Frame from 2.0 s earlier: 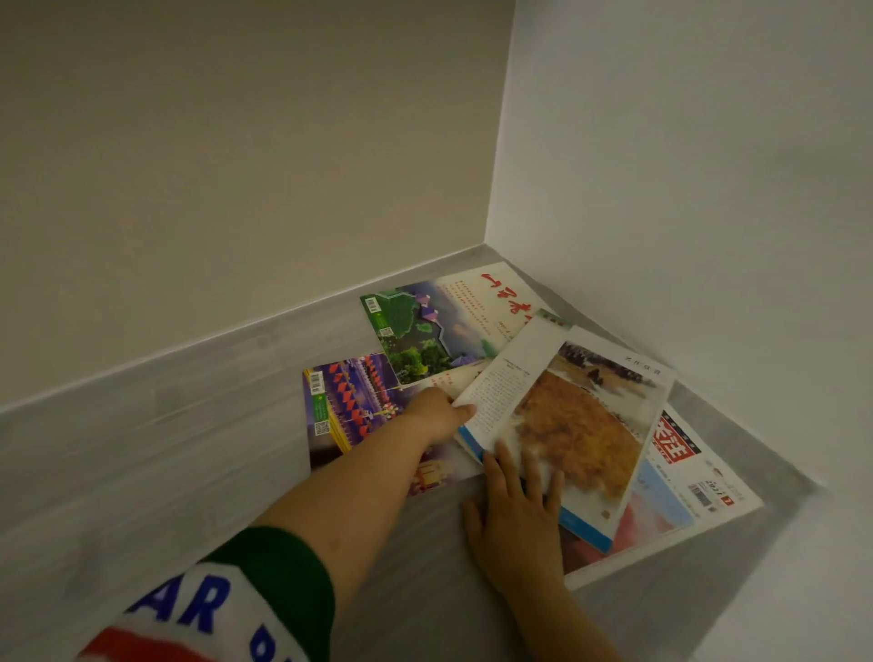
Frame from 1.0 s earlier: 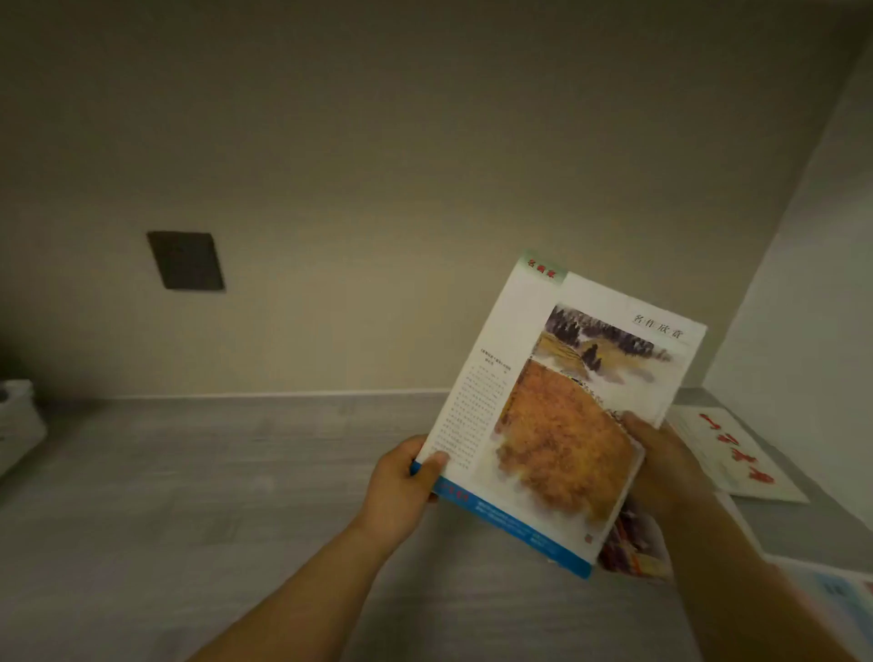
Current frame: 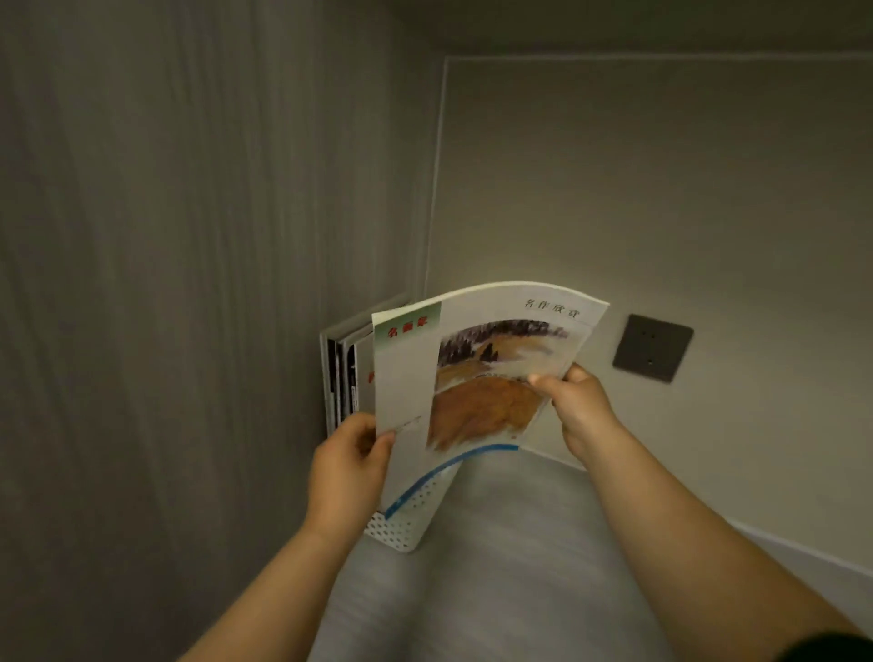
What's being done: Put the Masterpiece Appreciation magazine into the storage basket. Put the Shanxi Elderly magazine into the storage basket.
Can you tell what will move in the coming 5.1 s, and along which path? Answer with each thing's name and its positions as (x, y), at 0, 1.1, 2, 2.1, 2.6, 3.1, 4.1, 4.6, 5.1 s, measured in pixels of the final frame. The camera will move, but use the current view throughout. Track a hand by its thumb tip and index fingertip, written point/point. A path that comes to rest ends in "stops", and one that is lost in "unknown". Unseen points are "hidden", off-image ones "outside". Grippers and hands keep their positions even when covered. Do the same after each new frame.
Masterpiece Appreciation magazine with orange painting: (475, 382) (406, 395) (395, 391) stops
left hand: (390, 429)/(398, 434) (363, 443)/(361, 450) (421, 472)/(421, 478) (468, 492)/(470, 503) outside outside outside outside outside
right hand: (526, 381)/(523, 362) (436, 369)/(457, 353) (472, 427)/(466, 423) (518, 456)/(505, 451) outside outside outside outside outside

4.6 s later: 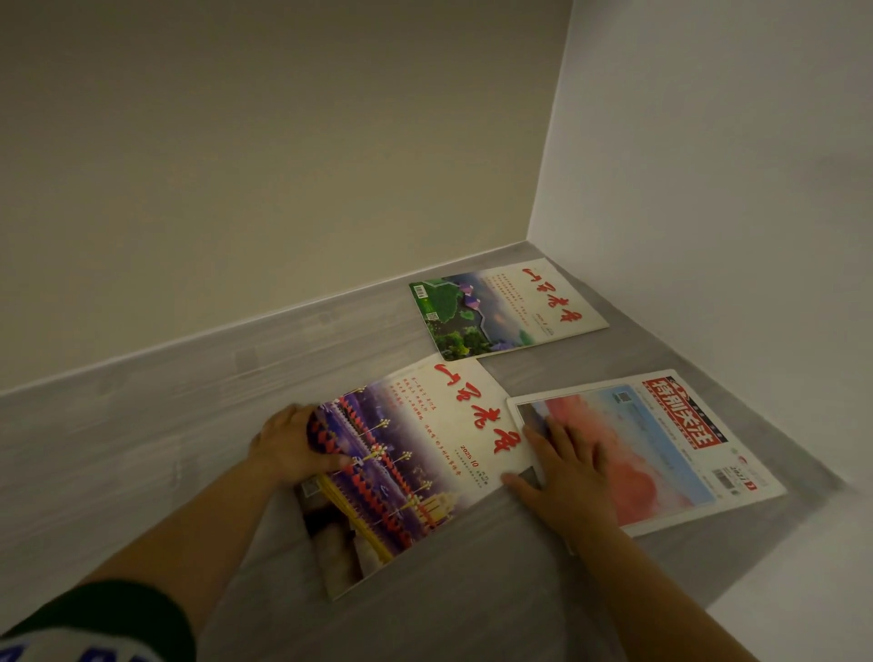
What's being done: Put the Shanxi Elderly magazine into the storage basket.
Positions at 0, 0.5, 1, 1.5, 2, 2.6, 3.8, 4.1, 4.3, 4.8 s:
purple-cover Shanxi Elderly magazine: (416, 461) (406, 465) (256, 383) outside outside outside outside outside stops
left hand: (350, 462)/(322, 406) (306, 432)/(301, 420) (19, 506)/outside outside unknown
right hand: (502, 468)/(523, 415) (503, 462)/(525, 413) (315, 426)/(314, 398) outside outside outside outside outside outside (458, 406)/(465, 388)

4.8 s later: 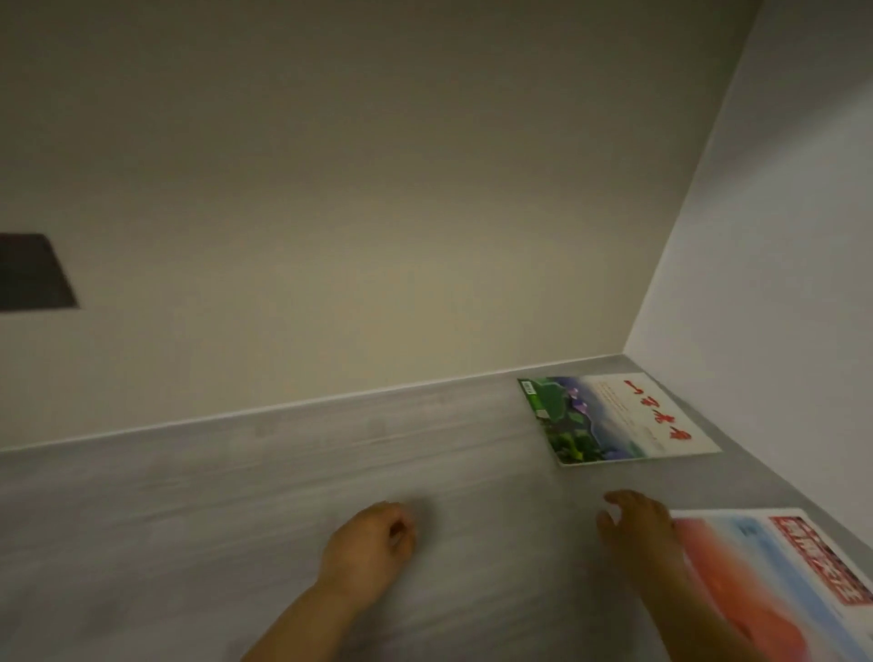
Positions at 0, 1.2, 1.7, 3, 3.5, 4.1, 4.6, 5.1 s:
green-cover Shanxi Elderly magazine: (611, 418) (632, 416) (528, 500) (385, 502) outside outside outside outside
left hand: (411, 522)/(419, 522) (563, 445)/(556, 443) (489, 589)/(473, 591) (272, 557)/(277, 566) outside outside outside outside
right hand: (599, 509)/(599, 492) (629, 527)/(632, 503) (575, 526)/(584, 496) (441, 512)/(434, 494) outside outside outside outside

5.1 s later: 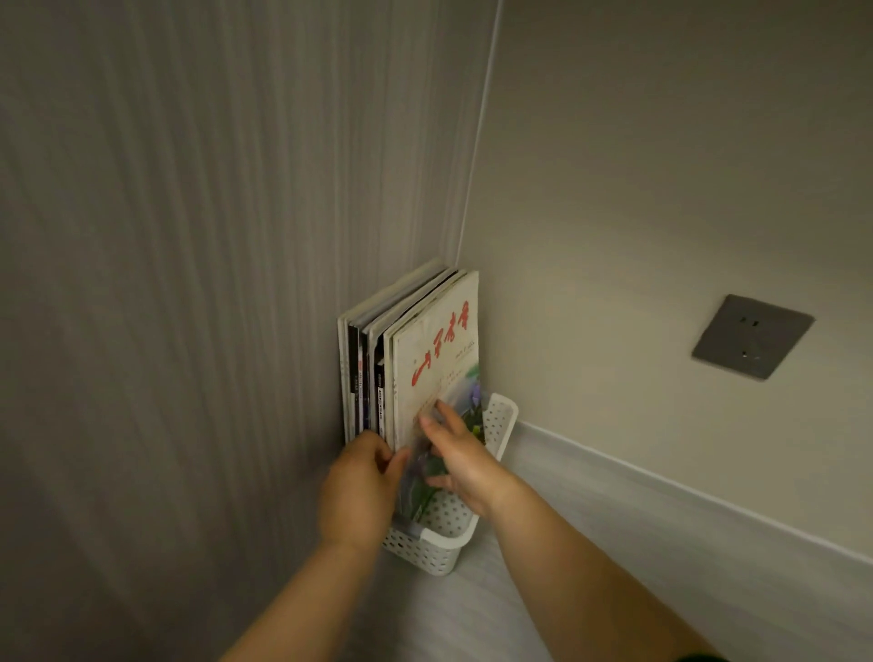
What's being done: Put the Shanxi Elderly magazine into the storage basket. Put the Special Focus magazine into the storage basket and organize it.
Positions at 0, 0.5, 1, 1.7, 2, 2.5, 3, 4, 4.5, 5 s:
green-cover Shanxi Elderly magazine: (436, 389) (558, 476) stops
Special Focus magazine with red and blue cover: hidden hidden hidden hidden hidden hidden hidden (557, 416) (454, 408) (453, 414)
left hand: (403, 445)/(391, 467) (550, 576)/(553, 616) outside outside outside unknown
right hand: (416, 414)/(432, 398) (623, 549)/(600, 532) outside unknown

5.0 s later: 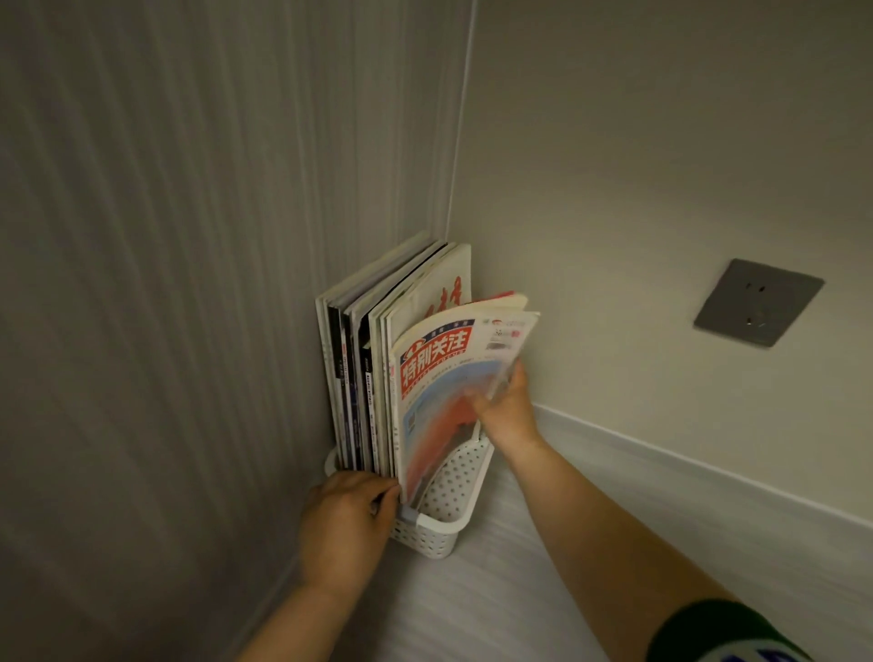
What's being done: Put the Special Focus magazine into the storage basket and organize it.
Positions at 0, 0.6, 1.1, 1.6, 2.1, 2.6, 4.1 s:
Special Focus magazine with red and blue cover: (447, 396) (432, 386) (410, 425) (363, 521) (361, 542) (278, 642) outside
white perforated storage basket: (436, 494) (431, 488) (410, 541) (384, 651) outside outside outside
left hand: (397, 511)/(399, 508) (404, 528)/(401, 500) (383, 567)/(378, 542) outside outside outside outside
right hand: (462, 387)/(487, 355) (400, 426)/(429, 381) (373, 476)/(405, 411) (309, 621)/(362, 489) (331, 611)/(366, 500) outside/(310, 585) outside/(392, 661)

